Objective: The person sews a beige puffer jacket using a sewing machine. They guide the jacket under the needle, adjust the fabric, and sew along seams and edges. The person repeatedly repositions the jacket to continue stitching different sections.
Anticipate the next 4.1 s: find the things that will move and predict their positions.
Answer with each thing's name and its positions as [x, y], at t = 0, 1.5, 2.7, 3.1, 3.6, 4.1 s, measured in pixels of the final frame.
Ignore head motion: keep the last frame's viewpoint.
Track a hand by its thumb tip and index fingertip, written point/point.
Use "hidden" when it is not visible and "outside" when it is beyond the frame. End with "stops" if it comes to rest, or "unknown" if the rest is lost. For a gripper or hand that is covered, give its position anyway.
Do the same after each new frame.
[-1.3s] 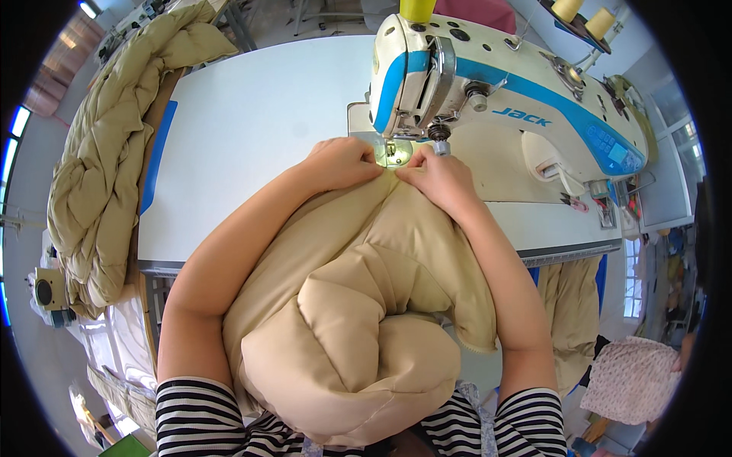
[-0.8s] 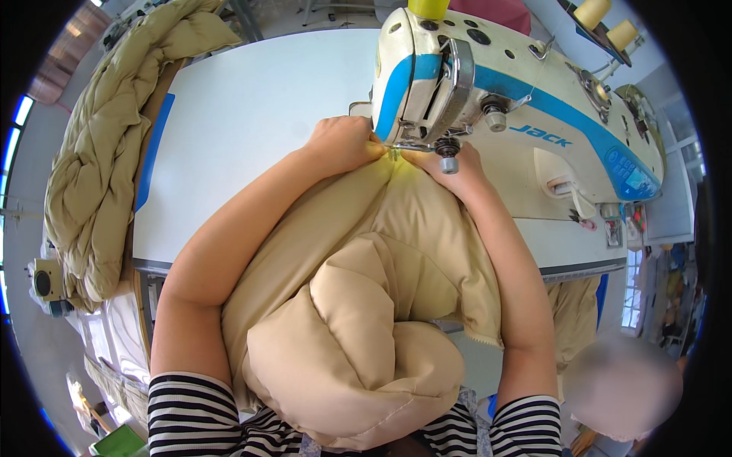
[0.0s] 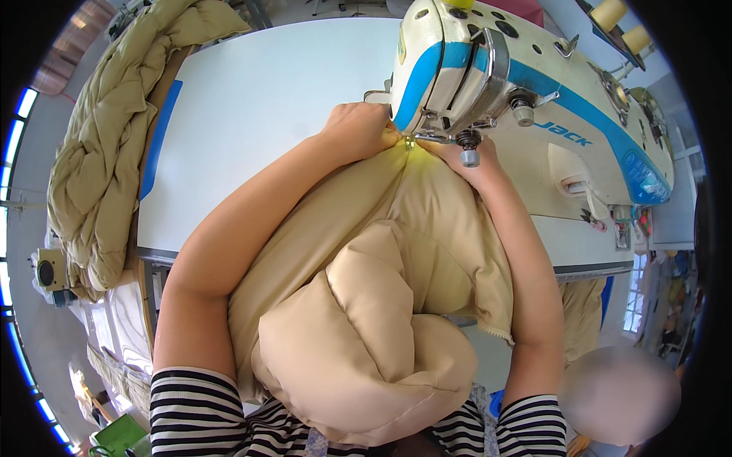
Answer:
beige puffer jacket: [375, 288] [293, 339] [348, 315] [344, 297] [347, 275] [349, 267]
left hand: [399, 142]/[378, 126] [208, 331]/[211, 324] [421, 232]/[415, 220] [407, 199]/[401, 190] [399, 160]/[379, 157] [398, 145]/[382, 140]
right hand: [419, 142]/[442, 140] [423, 307]/[419, 288] [441, 239]/[456, 230] [434, 203]/[447, 201] [422, 159]/[433, 157] [418, 144]/[430, 132]

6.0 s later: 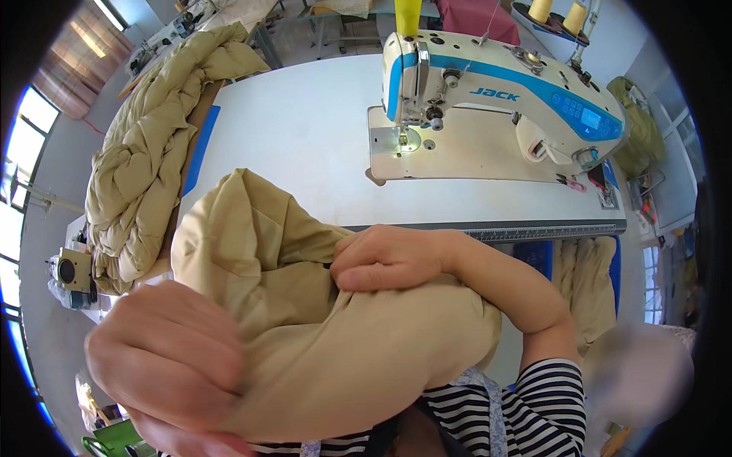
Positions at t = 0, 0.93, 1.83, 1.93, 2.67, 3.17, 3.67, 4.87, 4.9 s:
beige puffer jacket: [326, 320] [432, 252] [353, 269] [355, 266] [380, 252] [378, 250] [379, 251] [392, 242] [392, 242]
left hand: [227, 448]/[195, 403] [419, 277]/[390, 219] [316, 186]/[309, 160] [358, 166]/[356, 141] [412, 181]/[408, 184] [408, 176]/[402, 179] [408, 176]/[402, 180] [403, 155]/[385, 159] [402, 155]/[384, 159]
right hand: [350, 290]/[361, 283] [549, 210]/[545, 217] [420, 144]/[435, 170] [432, 144]/[444, 169] [437, 164]/[440, 164] [423, 161]/[433, 169] [432, 170]/[440, 173] [417, 139]/[423, 137] [418, 138]/[423, 137]

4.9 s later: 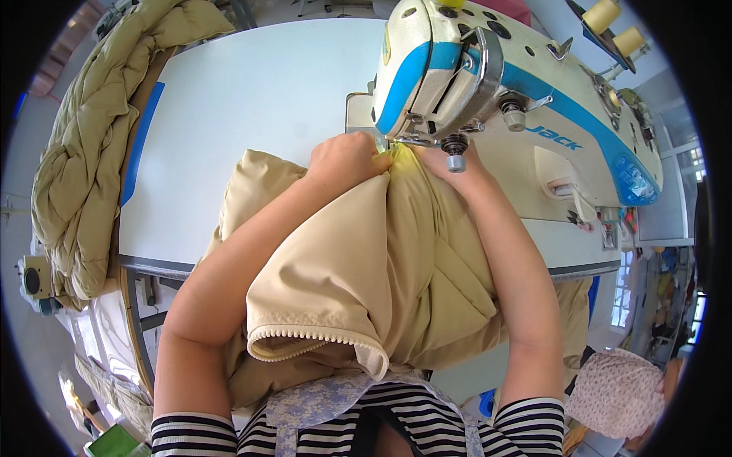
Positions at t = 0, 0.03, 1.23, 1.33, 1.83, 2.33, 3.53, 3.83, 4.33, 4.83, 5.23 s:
beige puffer jacket: [366, 268] [366, 268] [367, 257] [367, 257] [358, 289] outside [235, 378] [243, 362] [313, 362] [299, 346] [287, 352]
left hand: [390, 163]/[365, 162] [389, 163]/[364, 162] [386, 162]/[363, 156] [386, 163]/[363, 156] [378, 195]/[365, 186] unknown
right hand: [410, 138]/[417, 134] [411, 137]/[417, 134] [414, 129]/[416, 122] [417, 130]/[418, 125] [448, 170]/[435, 176] [340, 407]/[308, 396] [368, 345]/[376, 317] [336, 326]/[351, 295] [477, 280]/[458, 261] [416, 297]/[417, 281] [387, 317]/[405, 289]

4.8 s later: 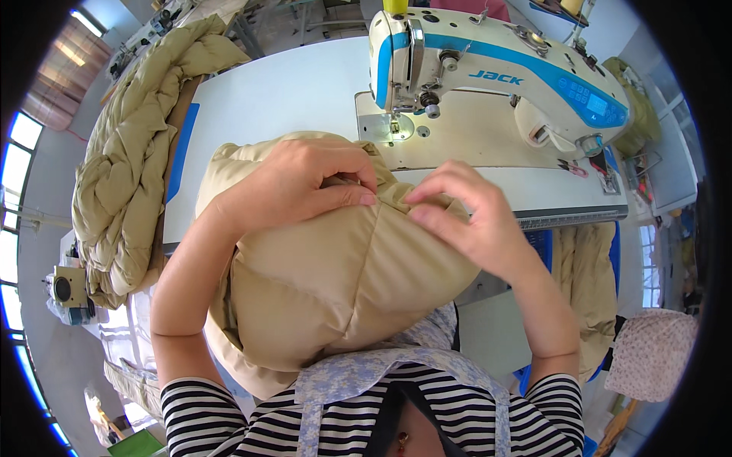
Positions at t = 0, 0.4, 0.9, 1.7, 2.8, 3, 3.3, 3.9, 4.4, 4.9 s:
beige puffer jacket: [332, 260] [321, 261] [326, 251] [338, 225] [342, 224] [346, 225] [344, 227] [321, 250] [212, 398] [129, 407]
left hand: [368, 203]/[365, 186] [375, 225]/[374, 196] [375, 188]/[371, 181] [386, 141]/[373, 141] [385, 130]/[380, 126] [389, 127]/[384, 122] [387, 128]/[382, 125] [372, 210]/[368, 189] unknown
right hand: [422, 210]/[421, 200] [400, 224]/[410, 199] [400, 185]/[411, 183] [405, 141]/[417, 146] [412, 129]/[424, 127] [411, 124]/[424, 124] [411, 131]/[425, 121] [450, 193]/[445, 205] [268, 253]/[268, 241] unknown

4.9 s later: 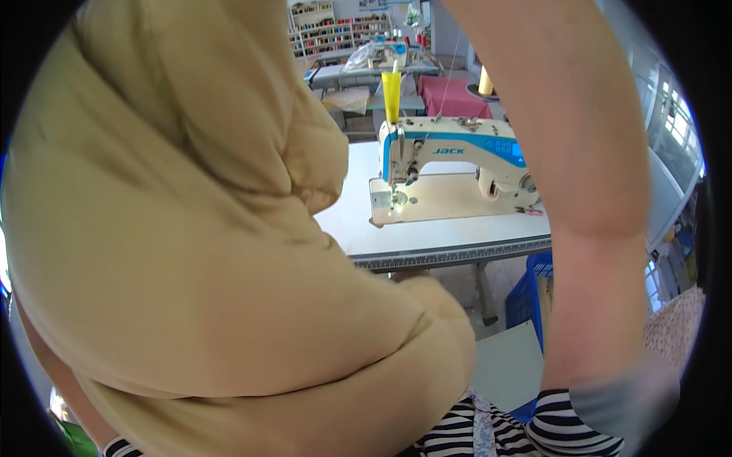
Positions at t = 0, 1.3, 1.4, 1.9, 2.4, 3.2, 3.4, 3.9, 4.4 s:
beige puffer jacket: [212, 251] [349, 268] [346, 281] [372, 254] [370, 248] [368, 286] stops
left hand: [110, 204]/[115, 208] [360, 220]/[354, 219] [361, 211]/[354, 209] [391, 201]/[382, 206] [392, 215]/[392, 208] [386, 213]/[383, 219] [387, 214]/[381, 218] [380, 209]/[376, 215] [384, 201]/[388, 198]
right hand: outside/[212, 2] [383, 219]/[370, 217] [373, 265]/[365, 262] [444, 217]/[444, 221] [421, 215]/[430, 208] [400, 218]/[407, 219] [402, 219]/[408, 220] [404, 215]/[410, 222] [408, 210]/[414, 219]

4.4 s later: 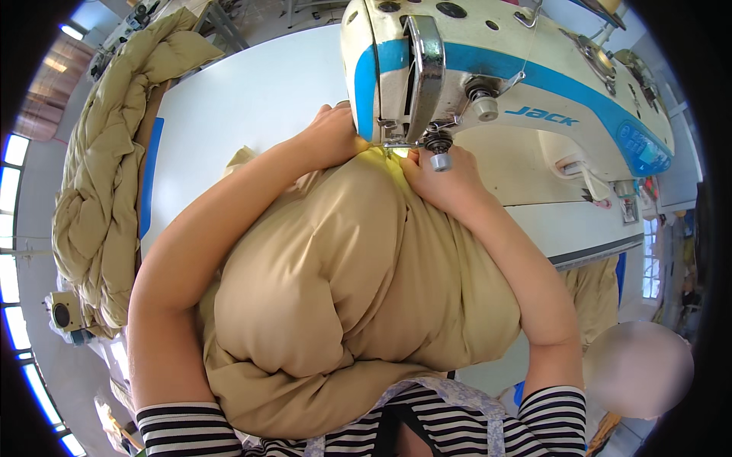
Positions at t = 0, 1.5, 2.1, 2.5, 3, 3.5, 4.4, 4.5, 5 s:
beige puffer jacket: [349, 291] [344, 304] [291, 399] [318, 395] [319, 388] [323, 316] [332, 277] stops
left hand: [369, 139]/[376, 128] [350, 157]/[353, 144] [202, 367]/[184, 371] [376, 358]/[354, 332] [390, 333]/[386, 305] [379, 198]/[370, 191] [380, 153]/[363, 151] [382, 152]/[364, 149] [383, 150]/[364, 145]
right hand: [413, 161]/[423, 174] [437, 208]/[464, 227] [437, 391]/[439, 356] [476, 341]/[485, 314] [443, 332]/[465, 314] [423, 200]/[441, 200] [417, 142]/[438, 141] [427, 141]/[441, 141] [428, 141]/[443, 141]

